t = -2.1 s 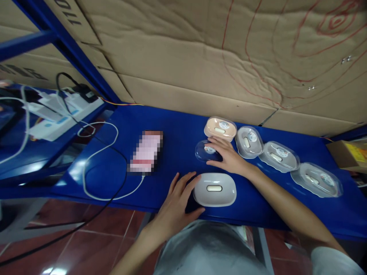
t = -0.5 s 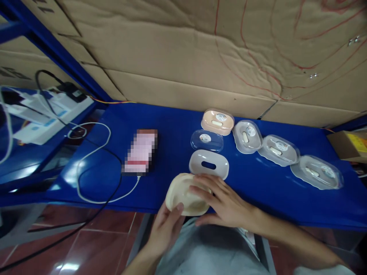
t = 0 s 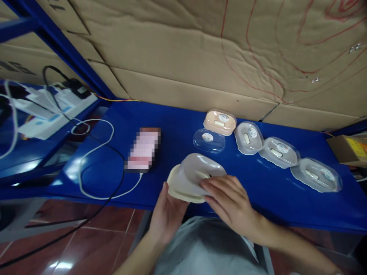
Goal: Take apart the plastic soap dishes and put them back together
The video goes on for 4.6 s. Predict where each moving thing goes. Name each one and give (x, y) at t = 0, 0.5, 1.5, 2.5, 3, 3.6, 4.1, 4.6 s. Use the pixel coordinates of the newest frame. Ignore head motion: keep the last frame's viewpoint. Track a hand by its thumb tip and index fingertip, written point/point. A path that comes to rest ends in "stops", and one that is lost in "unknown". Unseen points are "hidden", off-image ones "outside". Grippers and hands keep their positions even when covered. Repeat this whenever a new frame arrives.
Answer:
grey slotted soap tray: (201, 174) (191, 172) (191, 173) (190, 175) (188, 149) (176, 123) (196, 122) (193, 123)
clear lid with sticker: (209, 141) (209, 141) (196, 171) (194, 172) (188, 144) (173, 118) (196, 117) (194, 118)
peach slotted soap tray: (220, 124) (220, 124) (220, 124) (220, 124) (217, 124) (218, 160) (217, 162) (212, 172)
clear lid with sticker: (220, 120) (220, 120) (220, 120) (220, 120) (218, 120) (219, 158) (219, 159) (216, 169)
left hand: (163, 181)/(179, 169) (179, 173)/(182, 162) (180, 178)/(194, 166) (188, 188)/(190, 167) (186, 156)/(178, 145) (191, 148)/(185, 132) (189, 128)/(199, 117) (207, 191)/(207, 151)
right hand: (208, 196)/(199, 183) (199, 191)/(189, 177) (194, 193)/(196, 163) (206, 193)/(197, 161) (215, 134)/(217, 119) (218, 173)/(218, 156) (217, 176)/(216, 157) (213, 188)/(210, 166)

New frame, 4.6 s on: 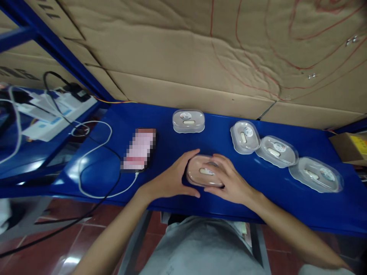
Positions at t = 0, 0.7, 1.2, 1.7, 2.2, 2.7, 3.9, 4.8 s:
peach slotted soap tray: (205, 172) (194, 179) (195, 184) (197, 170) (199, 165) (197, 164) (195, 159) (179, 167)
clear lid with sticker: (206, 170) (193, 146) (198, 143) (198, 143) (198, 143) (198, 143) (198, 143) (200, 140)
cream soap dish base: hidden (195, 181) (195, 187) (190, 203) (191, 205) (187, 196) (173, 195) (180, 168)
left hand: (200, 191)/(200, 152) (182, 198)/(174, 167) (191, 203)/(178, 168) (181, 216)/(175, 184) (176, 219)/(183, 194) (175, 212)/(179, 188) (171, 210)/(147, 179) (164, 166)/(166, 157)
right hand: (207, 189)/(204, 166) (200, 174)/(191, 152) (195, 205)/(190, 175) (197, 185)/(195, 165) (195, 183)/(192, 162) (229, 147)/(229, 135) (202, 180)/(194, 169) (207, 158)/(202, 142)

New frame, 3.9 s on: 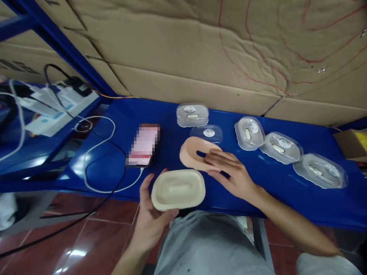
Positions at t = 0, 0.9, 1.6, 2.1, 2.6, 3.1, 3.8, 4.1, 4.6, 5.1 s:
peach slotted soap tray: (201, 154) (184, 162) (192, 167) (193, 164) (191, 135) stops
clear lid with sticker: (206, 134) (205, 135) (196, 166) (197, 162) (192, 131) stops
cream soap dish base: (178, 189) (184, 163) hidden hidden hidden hidden hidden hidden hidden hidden
grey scalloped soap tray: (249, 134) (249, 134) (249, 134) (249, 134) (249, 134) (241, 138) (213, 175) (212, 174) (212, 184) (211, 182)
clear lid with sticker: (250, 131) (250, 131) (250, 131) (250, 131) (250, 131) (244, 135) (231, 138) (232, 125) stops
left hand: (178, 204)/(152, 173) (169, 161)/(170, 152) (176, 168)/(193, 157) (178, 170)/(178, 153) (185, 183)/(187, 169) (202, 180)/(205, 169) (204, 180)/(205, 164) (204, 181)/(204, 164) (210, 198)/(199, 165) (209, 196)/(195, 164)
right hand: (208, 175)/(200, 164) (212, 153)/(207, 137) (195, 188)/(198, 156) (196, 181)/(194, 152) (204, 147)/(198, 124) (237, 144)/(242, 128) (231, 149)/(229, 136) (231, 141)/(226, 130) (217, 207)/(210, 167) (215, 201)/(211, 169)

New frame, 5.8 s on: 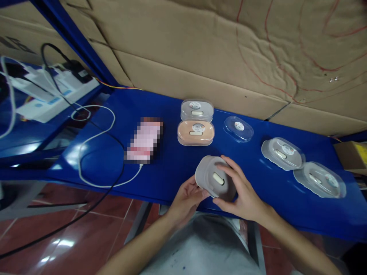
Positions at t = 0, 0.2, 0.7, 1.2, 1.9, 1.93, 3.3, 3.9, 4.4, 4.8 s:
grey scalloped soap tray: (216, 178) (215, 179) (234, 155) (235, 145) (236, 136) (236, 136) (219, 158) (217, 161) (215, 161) (213, 158)
clear lid with sticker: (239, 128) (239, 128) (239, 128) (239, 128) (239, 128) (239, 128) (239, 128) (239, 128) (235, 144) (219, 156)
cream scalloped soap dish base: (218, 180) (217, 181) (220, 181) (232, 178) (228, 161) (228, 161) (217, 160) (215, 162) (214, 162) hidden
left hand: (209, 191)/(209, 171) (207, 191)/(211, 173) (212, 189)/(202, 162) (221, 186)/(225, 174) (221, 172)/(219, 166) (221, 173)/(219, 166) (204, 164)/(196, 150) (203, 166)/(202, 155) (200, 165)/(201, 154) (203, 166)/(202, 154)
right hand: (215, 199)/(217, 167) (213, 201)/(217, 165) (230, 170)/(234, 146) (236, 151)/(234, 135) (234, 149)/(234, 134) (232, 151)/(232, 136) (220, 177)/(213, 169) (234, 152)/(230, 138) (231, 154)/(235, 133) (216, 172)/(227, 140)

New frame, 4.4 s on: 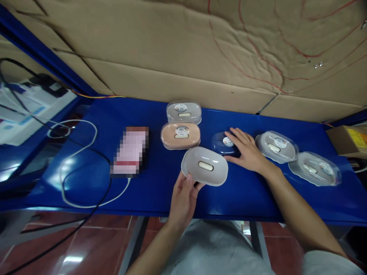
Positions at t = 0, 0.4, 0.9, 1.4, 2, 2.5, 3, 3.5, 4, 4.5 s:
grey scalloped soap tray: (205, 166) (202, 163) (206, 165) (212, 158) (220, 123) (221, 118) stops
clear lid with sticker: (226, 144) (208, 160) (211, 164) (213, 155) (221, 118) (222, 115) stops
grey scalloped soap tray: (276, 148) (276, 148) (276, 148) (276, 148) (276, 148) (257, 150) (216, 184) (214, 183) (216, 182) (217, 162)
clear lid with sticker: (279, 144) (279, 144) (279, 144) (279, 144) (279, 144) (261, 147) (222, 168) (219, 142) (221, 138) (221, 138)
cream soap dish base: hidden hidden hidden hidden hidden hidden (211, 190) (212, 191) (212, 193) (206, 202)
left hand: (190, 171)/(191, 158) (193, 172)/(192, 159) (202, 180)/(203, 166) (201, 176)/(197, 159) (202, 177)/(206, 167) (208, 179)/(212, 168) (214, 196)/(202, 162) (212, 198)/(201, 164) (216, 204)/(200, 165) (191, 219)/(195, 180)
right hand: (224, 154)/(226, 131) (208, 176)/(216, 141) (204, 187)/(215, 146) (210, 174)/(216, 140) (222, 138)/(229, 110) (250, 158)/(258, 133) (220, 186)/(213, 148) (212, 153)/(213, 132) (225, 199)/(211, 162) (215, 176)/(211, 156)

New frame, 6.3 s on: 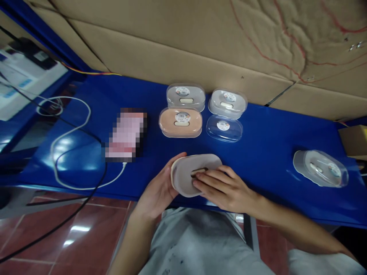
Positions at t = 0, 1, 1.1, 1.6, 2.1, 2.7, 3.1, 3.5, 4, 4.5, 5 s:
grey scalloped soap tray: (197, 174) (201, 177) (201, 175) (197, 170) (196, 170) (219, 131) (221, 127) stops
clear lid with sticker: (224, 128) (221, 135) (219, 141) (197, 168) (197, 168) (220, 128) (222, 124) stops
grey soap tray with base: (319, 169) (319, 169) (319, 169) (319, 169) (319, 169) (319, 169) (319, 169) (307, 167) (245, 168) (221, 169) (201, 182)
clear lid with sticker: (324, 167) (324, 167) (324, 167) (324, 167) (324, 167) (324, 167) (324, 167) (314, 166) (249, 165) (224, 166) (261, 132)
left hand: (176, 164)/(184, 155) (184, 168)/(192, 157) (182, 167)/(191, 157) (174, 160)/(186, 152) (172, 160)/(185, 151) (176, 162)/(187, 149) (178, 163)/(190, 154) (185, 168)/(194, 161) (183, 141)/(188, 120) (205, 187)/(205, 148) (197, 201)/(196, 161)
right hand: (205, 192)/(193, 185) (223, 149)/(227, 127) (222, 156)/(224, 131) (207, 187)/(200, 162) (205, 188)/(199, 161) (221, 144)/(225, 121) (249, 151)/(263, 123) (301, 174)/(322, 155) (248, 180)/(253, 156) (221, 188)/(225, 158) (256, 143)/(269, 125)

